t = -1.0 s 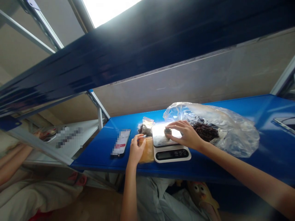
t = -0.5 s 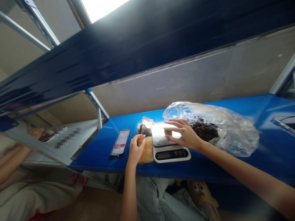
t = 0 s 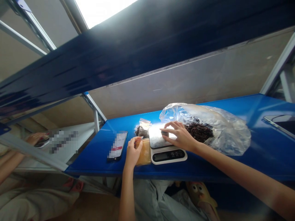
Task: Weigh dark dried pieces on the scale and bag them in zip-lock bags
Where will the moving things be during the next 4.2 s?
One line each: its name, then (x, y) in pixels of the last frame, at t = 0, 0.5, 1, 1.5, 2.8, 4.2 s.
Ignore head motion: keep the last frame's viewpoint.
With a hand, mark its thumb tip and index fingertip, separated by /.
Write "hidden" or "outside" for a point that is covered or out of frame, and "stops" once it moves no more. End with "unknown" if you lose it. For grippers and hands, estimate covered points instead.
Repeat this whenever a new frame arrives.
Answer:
right hand: (164, 136)/(160, 131) (171, 123)/(168, 119) (179, 127)/(175, 121) (178, 127)/(175, 121) (178, 130)/(175, 124) (177, 129)/(175, 128)

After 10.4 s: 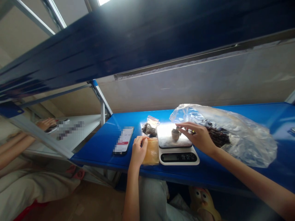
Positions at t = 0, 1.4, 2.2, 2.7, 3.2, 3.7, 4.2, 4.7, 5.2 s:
right hand: (179, 129)/(175, 126) (176, 126)/(174, 128) (179, 131)/(168, 124) (176, 131)/(171, 118) (184, 130)/(176, 122) (192, 125)/(191, 120) (188, 155)/(186, 150) (189, 165)/(186, 159) (182, 133)/(183, 134)

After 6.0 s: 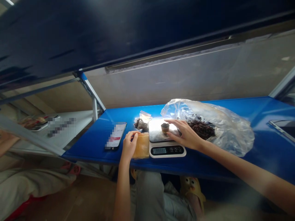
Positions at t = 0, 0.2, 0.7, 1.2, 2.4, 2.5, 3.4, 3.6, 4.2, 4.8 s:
small cup of dark dried pieces: (165, 128) (165, 128) (166, 128) (165, 129) (164, 130) (164, 130) (172, 122) (178, 118) (175, 121) (165, 128)
right hand: (169, 132)/(164, 122) (169, 132)/(165, 122) (170, 130)/(166, 121) (170, 130)/(165, 120) (178, 125)/(178, 124) (177, 123)/(177, 121) (169, 125)/(172, 111) (174, 119)/(179, 106) (172, 122)/(177, 110) (166, 129)/(164, 115)

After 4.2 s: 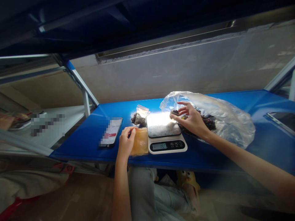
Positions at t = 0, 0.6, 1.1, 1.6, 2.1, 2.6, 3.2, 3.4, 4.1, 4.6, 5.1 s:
small cup of dark dried pieces: (175, 115) (164, 123) stops
right hand: (171, 116)/(177, 103) (165, 123)/(164, 109) (178, 114)/(176, 112) (182, 119)/(184, 119) (188, 117)/(185, 116) (187, 122)/(185, 119) (186, 120)/(185, 121) (184, 118)/(185, 120) (179, 123)/(177, 121) (179, 121)/(176, 122) (180, 116)/(179, 118)

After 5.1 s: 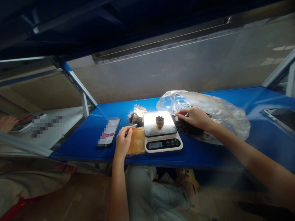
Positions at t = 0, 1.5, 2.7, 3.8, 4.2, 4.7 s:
right hand: (177, 115)/(177, 117) (180, 122)/(178, 111) (177, 117)/(176, 116) (177, 123)/(173, 114) (175, 120)/(172, 115) (175, 116)/(171, 110)

